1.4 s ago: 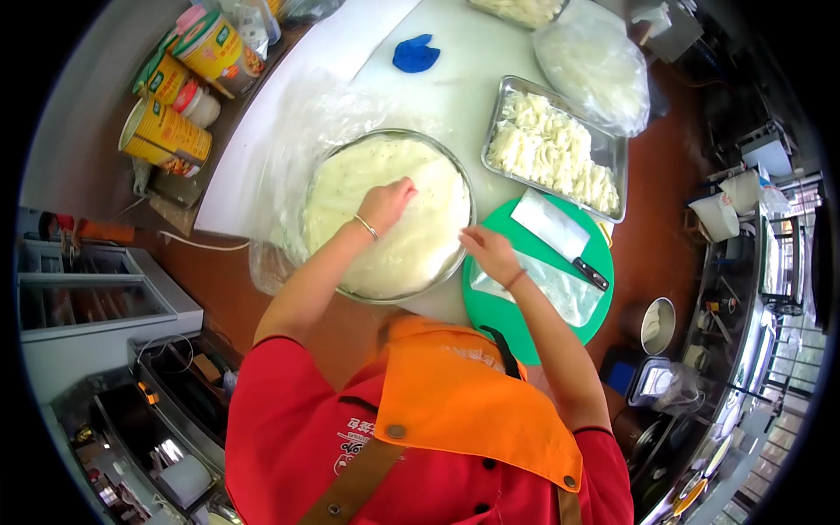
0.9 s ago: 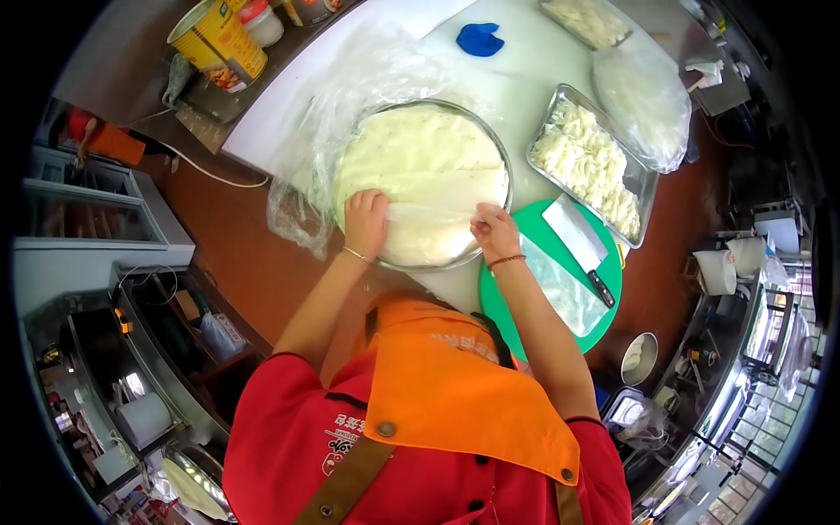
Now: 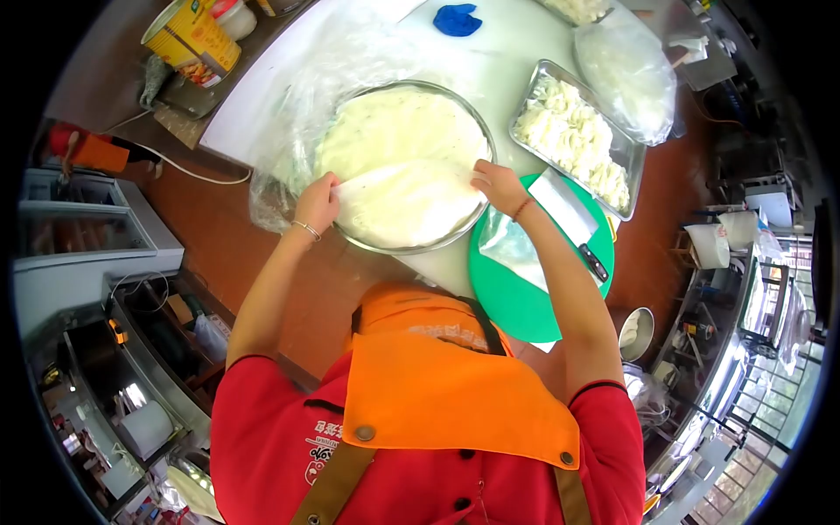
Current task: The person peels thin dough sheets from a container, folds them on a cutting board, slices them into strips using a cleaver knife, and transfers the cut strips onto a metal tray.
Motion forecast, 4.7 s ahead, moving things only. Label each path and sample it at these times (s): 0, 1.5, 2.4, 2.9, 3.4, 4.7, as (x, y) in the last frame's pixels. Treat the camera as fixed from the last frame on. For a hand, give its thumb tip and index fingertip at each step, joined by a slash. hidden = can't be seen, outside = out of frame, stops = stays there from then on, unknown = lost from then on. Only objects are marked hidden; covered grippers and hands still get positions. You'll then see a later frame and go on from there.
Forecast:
cleaver with black handle: (568, 217) (568, 217) (568, 217) (568, 217) (568, 217) (608, 315)
thin translucent dough sheet: (408, 199) (412, 202) (425, 214) (597, 252) (557, 282) (556, 277)
left hand: (334, 194)/(335, 191) (342, 190)/(334, 192) (346, 198)/(341, 196) (475, 198)/(476, 188) (486, 235)/(493, 226) (616, 275)/(620, 271)
right hand: (475, 181)/(478, 177) (488, 173)/(490, 173) (484, 217)/(482, 218) (640, 287)/(636, 284) (595, 300)/(597, 298) (591, 350)/(591, 359)

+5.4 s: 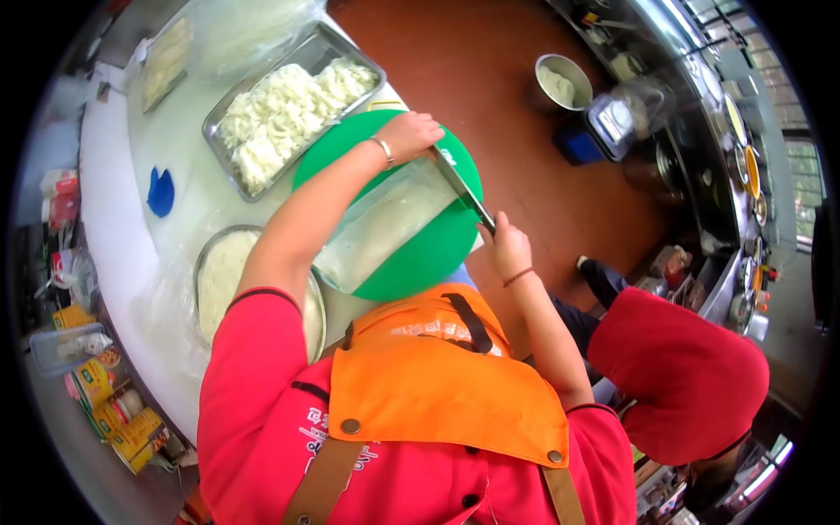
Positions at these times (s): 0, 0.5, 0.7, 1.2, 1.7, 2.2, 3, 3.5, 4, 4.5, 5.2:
cleaver with black handle: (458, 184) (450, 186) (444, 185) (435, 197) (424, 203) (416, 213) (394, 229) (387, 241) (376, 239) (365, 251) (359, 258)
left hand: (433, 157)/(431, 141) (420, 160)/(417, 143) (416, 163)/(411, 146) (411, 174)/(401, 156) (401, 183)/(392, 165) (390, 194)/(380, 176) (372, 211)/(359, 195) (364, 223)/(344, 207) (355, 225)/(339, 207) (350, 242)/(331, 222) (338, 249)/(316, 231)
right hand: (482, 229)/(496, 230) (475, 227)/(492, 228) (470, 228)/(487, 229) (464, 242)/(483, 240) (456, 245)/(475, 243) (447, 258)/(467, 256) (431, 271)/(452, 267) (423, 277)/(444, 272) (413, 282)/(432, 276) (406, 289)/(425, 282) (396, 289)/(415, 283)

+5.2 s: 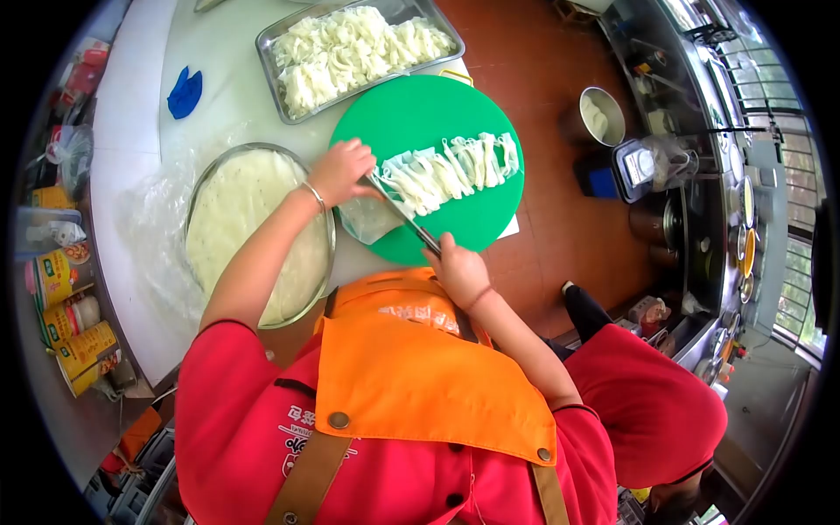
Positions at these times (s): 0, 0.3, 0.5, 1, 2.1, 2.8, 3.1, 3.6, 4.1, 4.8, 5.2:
cleaver with black handle: (398, 210) (398, 181) (414, 177) (545, 176) (437, 52) (466, 100) (467, 153) (474, 154) (473, 155) (450, 191) (447, 183)
thin translucent dough sheet: (369, 219) (369, 219) (369, 219) (369, 219) (369, 219) (369, 219) (359, 187) (387, 210) (435, 188) (420, 183) (420, 183)
bunch of cut dough strips: (448, 172) (448, 172) (448, 172) (459, 174) outside hidden hidden hidden hidden hidden hidden
left hand: (380, 194)/(364, 168) (369, 151)/(345, 128) (366, 181)/(373, 187) (385, 179)/(387, 179) (418, 15)/(393, 28) (349, 175)/(343, 159) (355, 205)/(347, 186) (390, 214)/(389, 197) (424, 176)/(424, 151) (421, 177)/(423, 155) (423, 161)/(420, 143)
right hand: (426, 252)/(445, 252) (435, 238)/(449, 240) (451, 234)/(454, 253) (551, 227)/(548, 244) (458, 83)/(472, 92) (497, 149)/(508, 152) (494, 213)/(506, 217) (494, 205)/(502, 204) (488, 205)/(501, 206) (471, 230)/(488, 228) (461, 214)/(479, 216)

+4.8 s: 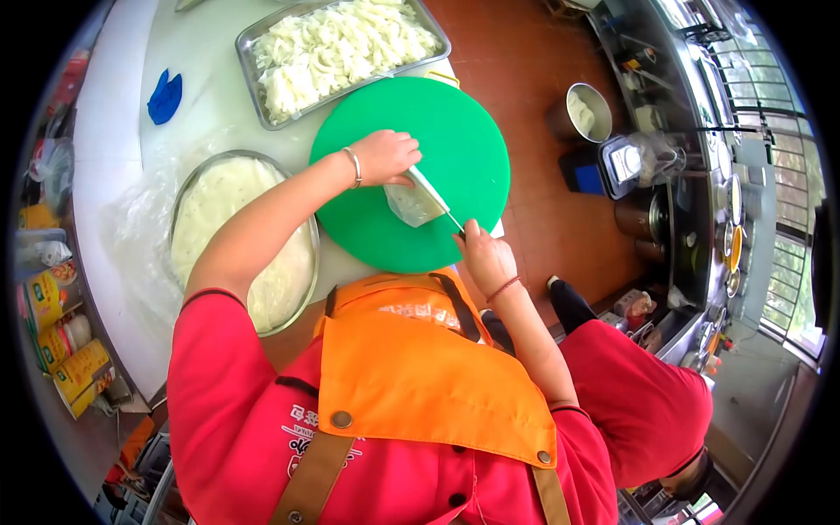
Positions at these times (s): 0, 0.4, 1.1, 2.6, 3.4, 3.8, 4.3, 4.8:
cleaver with black handle: (434, 198) (431, 190) (428, 190) (450, 183) (368, 126) (379, 78) (394, 130) (395, 132)
thin translucent dough sheet: (412, 201) (412, 201) (412, 201) (412, 201) (323, 86) hidden hidden hidden
left hand: (404, 184)/(407, 162) (407, 168)/(404, 149) (406, 171)/(401, 150) (374, 190)/(352, 154) (354, 114)/(345, 87) (277, 87)/(268, 71) (189, 194)/(187, 195) (186, 189)/(183, 193)
right hand: (456, 238)/(472, 236) (446, 221)/(464, 222) (445, 230)/(464, 230) (464, 228)/(467, 226) (375, 176)/(389, 183) (413, 126)/(435, 132) (444, 155)/(456, 142) (449, 158)/(454, 144)

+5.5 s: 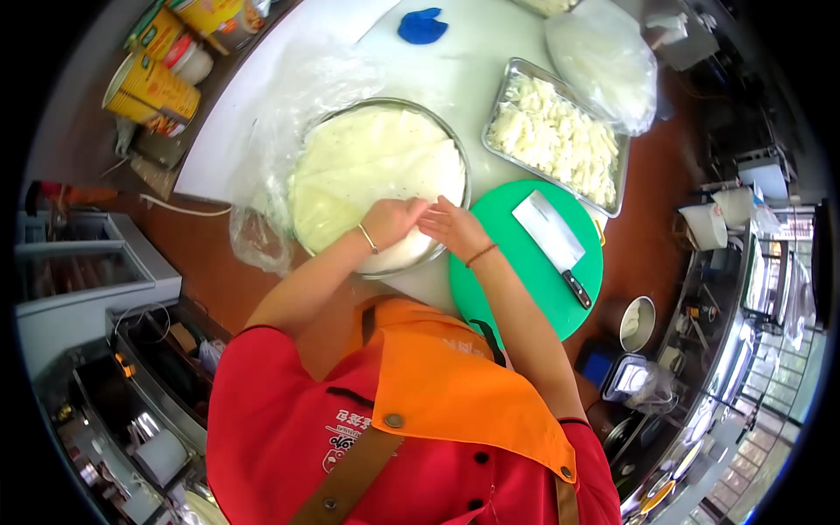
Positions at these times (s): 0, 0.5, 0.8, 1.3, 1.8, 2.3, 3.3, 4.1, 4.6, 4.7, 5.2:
cleaver with black handle: (553, 239) (553, 239) (553, 239) (553, 239) (553, 239) (553, 239) (557, 239) (562, 224) stops
thin translucent dough sheet: (388, 217) (384, 214) (386, 226) (387, 218) (415, 240) (551, 277) (516, 272) stops
left hand: (419, 216)/(419, 208) (322, 206)/(326, 194) (341, 269)/(345, 262) (324, 209)/(316, 198) (354, 219)/(348, 217) (485, 229)/(478, 224) (498, 243)/(504, 232) (403, 118)/(401, 114) (413, 126)/(409, 126) (416, 146)/(412, 141) (402, 135)/(392, 123)
right hand: (439, 201)/(427, 205) (443, 183)/(443, 181) (462, 222)/(471, 209) (454, 177)/(454, 170) (498, 227)/(499, 229) (630, 338)/(627, 337) (572, 284)/(578, 281) (577, 270)/(580, 262) (550, 254)/(551, 253) (513, 243)/(513, 241) (425, 248)/(425, 249)

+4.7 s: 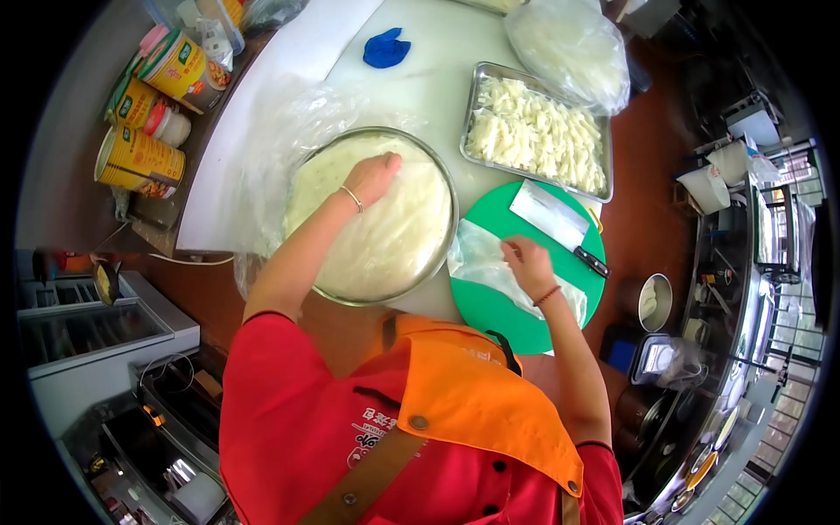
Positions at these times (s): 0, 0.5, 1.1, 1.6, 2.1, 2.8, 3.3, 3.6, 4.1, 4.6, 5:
thin translucent dough sheet: (377, 222) (376, 227) (381, 221) (377, 228) (375, 249) (378, 249) (364, 248) (364, 253) (420, 263) (532, 304) (526, 293)
left hand: (395, 170)/(391, 167) (381, 162)/(370, 152) (341, 171)/(330, 165) (354, 175)/(350, 159) (359, 282)/(361, 273) (329, 248)/(318, 251) (301, 251)/(290, 239) (320, 230)/(318, 221) (317, 228)/(308, 221) (486, 276)/(485, 264) (487, 246)/(497, 235)
right hand: (505, 249)/(506, 247) (420, 268)/(422, 269) (416, 220)/(422, 208) (398, 178)/(395, 173) (412, 268)/(407, 257) (423, 221)/(431, 212) (423, 220)/(427, 215) (409, 253)/(411, 249) (511, 306)/(507, 303) (587, 332)/(586, 331) (603, 270)/(606, 264)

